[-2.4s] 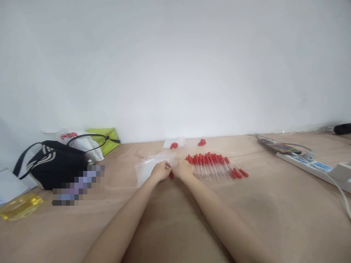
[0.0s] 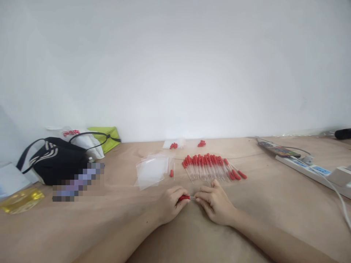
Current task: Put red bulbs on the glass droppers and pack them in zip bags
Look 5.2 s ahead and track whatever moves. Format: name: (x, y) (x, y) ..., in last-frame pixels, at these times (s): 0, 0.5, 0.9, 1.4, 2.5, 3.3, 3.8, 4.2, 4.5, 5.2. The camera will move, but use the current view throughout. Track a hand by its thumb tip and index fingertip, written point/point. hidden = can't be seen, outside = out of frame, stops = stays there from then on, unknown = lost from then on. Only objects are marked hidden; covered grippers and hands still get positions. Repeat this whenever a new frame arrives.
red rubber bulb: (184, 198) (197, 160) (189, 161) hidden hidden hidden hidden hidden hidden hidden
red rubber bulb: (172, 173) (172, 173) (172, 173) (169, 172) (185, 193) (183, 199) (186, 195) hidden hidden hidden
glass dropper tube: (173, 164) (173, 164) (173, 164) hidden (194, 192) (192, 198) (190, 195) hidden hidden hidden
left hand: (188, 200)/(189, 201) (171, 184)/(170, 176) (169, 176)/(171, 174) (170, 173)/(172, 171) (187, 195)/(190, 194) (187, 199)/(188, 203) (187, 196)/(190, 197) (180, 192)/(184, 191) (180, 193)/(185, 191) (151, 177)/(154, 175)
right hand: (199, 199)/(194, 202) (196, 163)/(196, 163) (186, 164)/(187, 165) (176, 171)/(178, 166) (202, 195)/(196, 194) (199, 196)/(196, 200) (194, 196)/(194, 203) (222, 166)/(219, 169) (216, 160)/(216, 163) (219, 191)/(217, 194)

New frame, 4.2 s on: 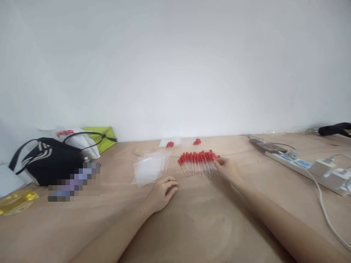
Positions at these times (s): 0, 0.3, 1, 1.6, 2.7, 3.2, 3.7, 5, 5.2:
clear zip bag: (148, 171) (148, 171) (148, 170) (191, 194) (194, 202) (193, 200) (194, 199) (194, 199) (196, 199)
glass dropper with red bulb: (231, 168) (231, 168) (231, 168) (231, 168) (231, 168) (228, 165) (228, 157) (196, 199) (196, 198)
left hand: (176, 188)/(180, 187) (176, 189)/(180, 187) (147, 175)/(151, 174) (180, 203)/(182, 186) (175, 212)/(185, 197) (176, 212)/(183, 197) (175, 206)/(182, 195) (181, 209)/(185, 193) (180, 206)/(185, 193)
right hand: (215, 163)/(213, 165) (210, 157)/(210, 160) (212, 186)/(211, 189) (210, 192)/(211, 194) (216, 182)/(216, 188) (227, 168)/(231, 175) (232, 162)/(233, 165) (206, 196)/(209, 197) (224, 170)/(225, 172)

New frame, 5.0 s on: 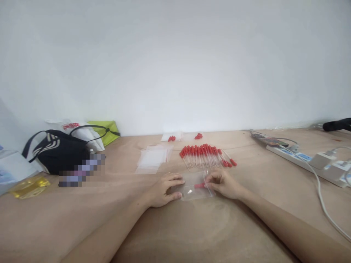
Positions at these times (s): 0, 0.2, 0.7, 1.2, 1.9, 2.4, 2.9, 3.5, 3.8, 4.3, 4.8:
glass dropper with red bulb: (230, 159) (229, 157) (234, 152) (227, 175) (196, 182) stops
glass dropper with red bulb: (222, 156) (222, 156) (222, 156) (222, 156) (222, 156) (222, 153) (230, 152) (206, 175) (200, 179) (195, 180) (196, 181)
left hand: (181, 196)/(186, 182) (180, 193)/(185, 182) (179, 192)/(183, 183) (178, 193)/(183, 183) (178, 192)/(183, 179) (179, 193)/(184, 182) (179, 193)/(184, 183) (178, 193)/(181, 174) (178, 193)/(181, 174) (178, 193)/(183, 176) (178, 194)/(184, 183)
right hand: (206, 185)/(208, 186) (224, 162)/(224, 164) (237, 156)/(238, 159) (237, 175)/(236, 176) (206, 181)/(205, 180) (223, 155)/(226, 156) (227, 152)/(229, 144) (213, 169)/(213, 168) (206, 176)/(209, 178) (203, 181)/(199, 179) (227, 163)/(227, 166)

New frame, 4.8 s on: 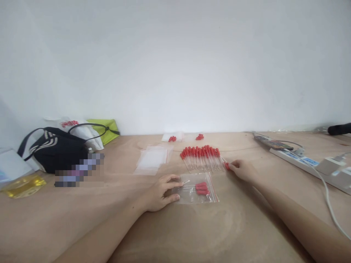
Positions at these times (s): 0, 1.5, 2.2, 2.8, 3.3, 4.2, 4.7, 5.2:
glass dropper with red bulb: (229, 164) (204, 179) (196, 181) stops
glass dropper with red bulb: (225, 163) (225, 163) (226, 165) (231, 158) (229, 162) (224, 174) (220, 178) (209, 182)
left hand: (178, 197)/(185, 186) (178, 196)/(182, 175) (179, 197)/(186, 184) (180, 197)/(187, 184) (179, 197)/(186, 184) (178, 196)/(186, 190) (178, 196)/(187, 189) (179, 196)/(187, 184)
right hand: (229, 166)/(230, 168) (210, 177)/(213, 175) (228, 167)/(229, 171) (238, 162)/(238, 163) (238, 160)/(239, 160) (231, 167)/(233, 168) (226, 170)/(229, 172) (212, 185)/(213, 182)

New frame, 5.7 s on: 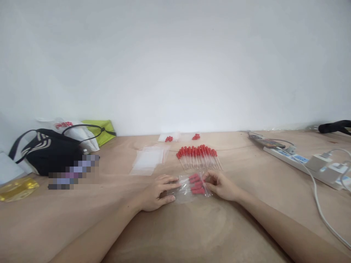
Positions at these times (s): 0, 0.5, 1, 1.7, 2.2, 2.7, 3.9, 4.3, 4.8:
clear zip bag: (192, 187) (192, 190) (189, 191) (191, 203) (207, 174) (232, 160) stops
clear zip bag: (146, 161) (146, 161) (146, 161) (146, 161) (147, 162) (182, 181) (191, 189) stops
glass dropper with red bulb: hidden (217, 158) (217, 158) (217, 158) (217, 158) (217, 158) hidden (217, 175) (207, 176)
left hand: (175, 199)/(184, 186) (174, 199)/(183, 190) (173, 201)/(182, 195) (158, 172)/(158, 166) (147, 169)/(149, 167) (166, 187)/(175, 180) (177, 208)/(185, 191) unknown
right hand: (202, 186)/(204, 184) (201, 188)/(204, 193) (201, 191)/(200, 176) (201, 198)/(205, 193) (218, 164)/(217, 160) (239, 156)/(241, 156) unknown

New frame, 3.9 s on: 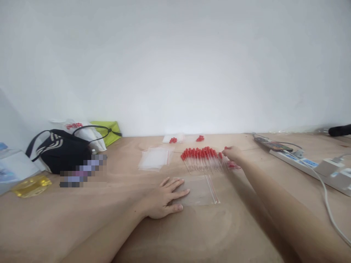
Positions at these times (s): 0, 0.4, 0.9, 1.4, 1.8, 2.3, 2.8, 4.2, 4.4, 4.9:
glass dropper with red bulb: hidden (223, 176) (213, 178) (208, 183) (201, 183) (198, 189) stops
glass dropper with red bulb: hidden hidden (221, 160) (221, 160) (221, 160) (221, 160) (218, 154) (199, 185) (199, 185) (196, 186)

